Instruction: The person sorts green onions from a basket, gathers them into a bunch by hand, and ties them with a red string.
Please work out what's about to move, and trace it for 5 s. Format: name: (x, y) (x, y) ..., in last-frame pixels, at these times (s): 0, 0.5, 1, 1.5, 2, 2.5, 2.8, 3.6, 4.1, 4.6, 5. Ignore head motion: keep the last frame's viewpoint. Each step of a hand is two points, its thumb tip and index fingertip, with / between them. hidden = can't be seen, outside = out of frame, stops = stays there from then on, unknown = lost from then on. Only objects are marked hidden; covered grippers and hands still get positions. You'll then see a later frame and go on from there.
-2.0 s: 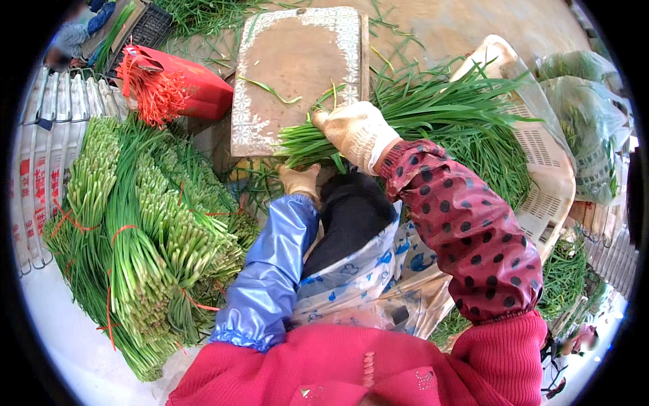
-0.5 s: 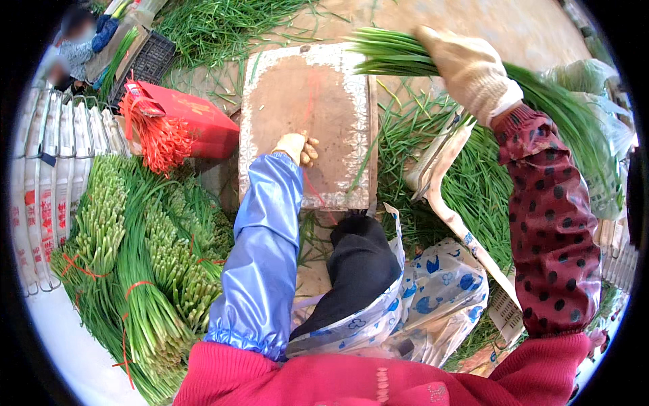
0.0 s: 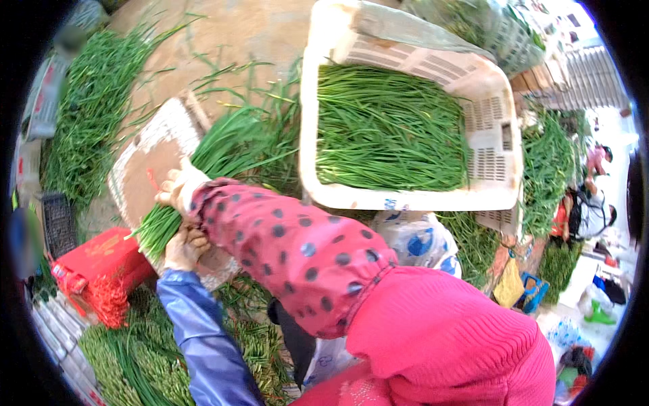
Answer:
bunch of green onions: (208, 167) (187, 182) (206, 164) stops
bunch of green onions: hidden hidden hidden hidden hidden hidden (368, 97) (366, 101) (379, 92) (383, 95) (413, 100)
red string: (153, 180) (202, 258) stops
left hand: (182, 224)/(187, 225) (167, 234)/(150, 220) (343, 280)/(340, 255) (111, 341)/(110, 326) (264, 311)/(271, 271) (292, 163)/(261, 130) (297, 169)/(273, 141) (284, 177)/(264, 152) (283, 167)/(266, 124) (396, 110)/(366, 80) (370, 163)/(360, 129)
right hand: (175, 207)/(163, 201) (326, 113)/(302, 73) (359, 114)/(355, 91) (424, 137)/(413, 116) (361, 348)/(357, 339) (353, 120)/(346, 85) (317, 107)/(310, 82) (316, 119)/(308, 106) (371, 86)/(365, 60) (389, 94)/(393, 57) (408, 86)/(413, 70)

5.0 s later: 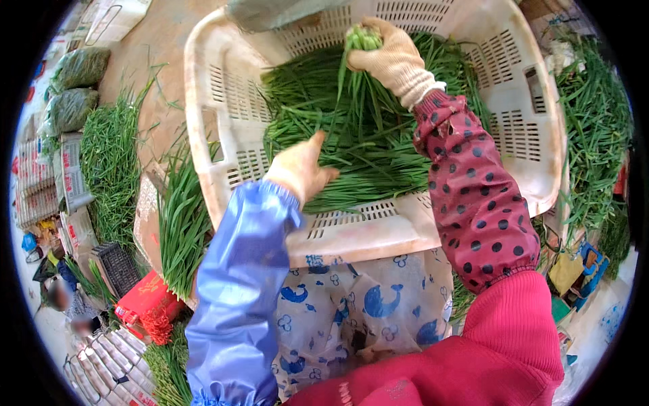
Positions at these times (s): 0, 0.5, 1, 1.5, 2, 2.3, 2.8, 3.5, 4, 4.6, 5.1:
bunch of green onions: (367, 71) (496, 277) outside (191, 398) (109, 329) (145, 318) (124, 345) outside (318, 394) (366, 373) (360, 380)
left hand: (332, 175)/(316, 132) (338, 401)/(360, 326) (291, 390)/(367, 369) outside/(208, 390) (183, 346)/(124, 316) (154, 328)/(145, 307) (152, 355)/(129, 364) outside outside/(348, 382) outside/(341, 393) outside/(344, 394)
right hand: (347, 58)/(353, 29) (416, 285)/(411, 324) outside outside (151, 375)/(127, 340) (172, 334)/(156, 318) (129, 353)/(123, 338) outside (382, 402)/(355, 377) (476, 257)/(462, 254) (454, 387)/(478, 343)

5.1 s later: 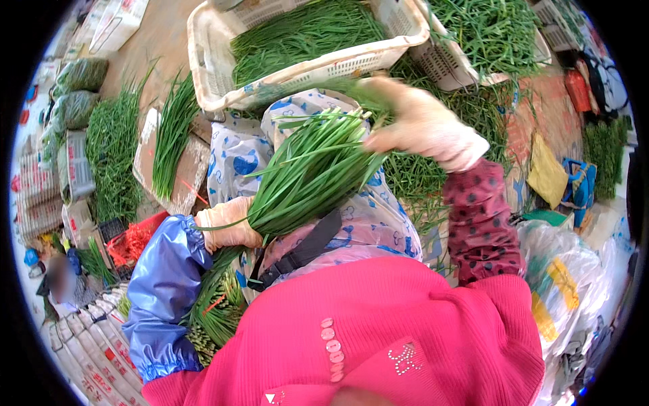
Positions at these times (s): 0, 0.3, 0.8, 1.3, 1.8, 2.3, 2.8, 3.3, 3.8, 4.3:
bunch of green onions: (292, 188) (303, 178) (303, 173) (286, 167) (282, 166) (275, 171) (306, 185) stops
left hand: (266, 244)/(283, 221) (269, 223)/(276, 191) (275, 226)/(279, 200) (272, 224)/(270, 202) (263, 222)/(257, 196) (262, 223)/(261, 205) (278, 231)/(270, 209) (271, 224)/(258, 191) (251, 220)/(266, 186) (250, 221)/(261, 181)
right hand: (371, 140)/(364, 88) (329, 136)/(317, 107) (459, 87)/(465, 86) (347, 134)/(345, 124) (342, 143)/(346, 135) (389, 148)/(385, 104) (395, 133)/(376, 90) (409, 121)/(400, 118) (411, 122)/(407, 107) (413, 244)/(406, 226)

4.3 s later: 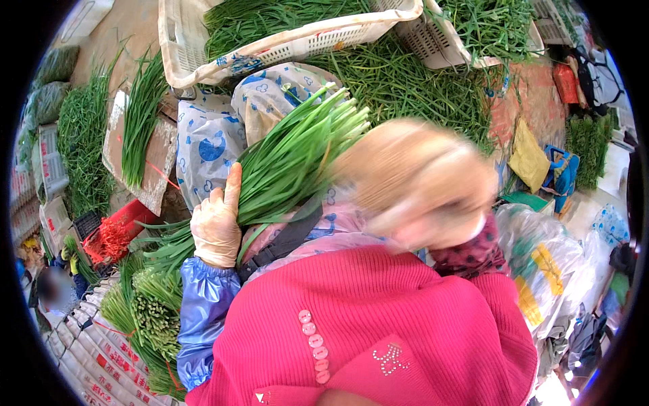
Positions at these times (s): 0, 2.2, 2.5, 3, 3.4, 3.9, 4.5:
bunch of green onions: (284, 167) (296, 169) (288, 161) (282, 149) (244, 145) (218, 135) (213, 132)
left hand: (225, 205)/(236, 162) (237, 199)/(255, 157) (256, 201)/(252, 151) (253, 214)/(253, 187) (235, 224)/(240, 192) (227, 206)/(232, 177) (229, 207)/(235, 175)
right hand: (418, 243)/(408, 220) (394, 106)/(393, 78) (345, 194)/(333, 186) (352, 113)/(341, 58) (427, 26)/(421, 19) (278, 121)/(289, 115) (371, 117)/(356, 66)

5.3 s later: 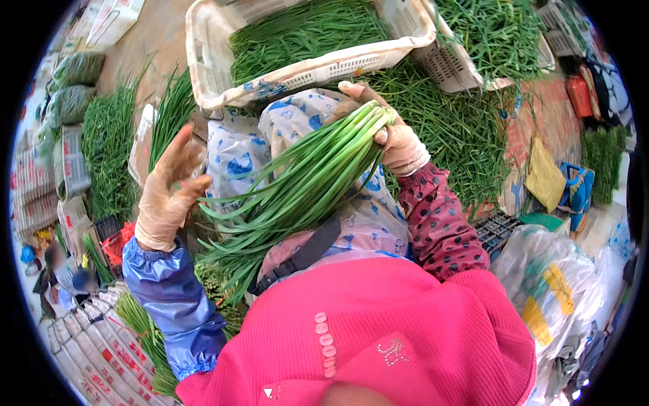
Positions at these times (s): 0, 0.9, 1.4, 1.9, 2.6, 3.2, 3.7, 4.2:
bunch of green onions: (299, 183) outside (185, 85) (217, 190) (180, 209) (151, 134) (180, 133) (186, 142)
left hand: (223, 193)/(201, 134) (195, 162)/(161, 95) (149, 57)/(132, 27) (134, 214)/(118, 175) (134, 230)/(121, 207) (137, 165)/(145, 142) (159, 159)/(147, 162) (158, 163)/(152, 160)

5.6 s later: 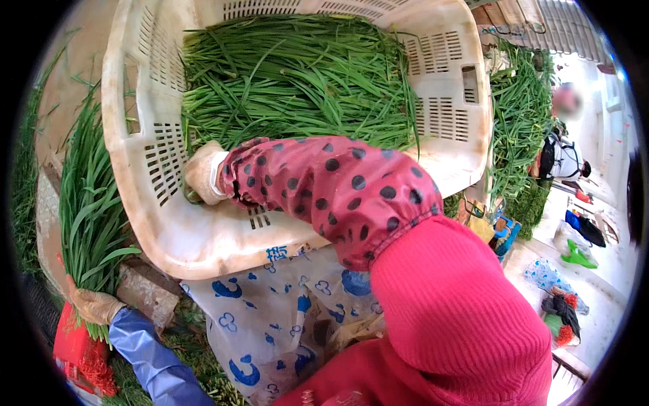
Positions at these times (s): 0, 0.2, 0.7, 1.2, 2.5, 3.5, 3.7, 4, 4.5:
bunch of green onions: (96, 228) (95, 230) (96, 253) stops
bunch of green onions: hidden (251, 178) (271, 114) (248, 107) hidden (451, 283) (566, 240) (572, 121) (425, 54)
left hand: (76, 287)/(66, 274) (77, 284)/(71, 273) (216, 233)/(184, 196) (247, 107)/(225, 105) (231, 120)/(202, 99) (461, 301)/(462, 265) (515, 303)/(530, 251) (507, 188)/(511, 129) (392, 116)/(353, 53)
right hand: (215, 191)/(211, 183) (238, 178)/(220, 171) (282, 112)/(243, 95) (263, 122)/(230, 89) unknown

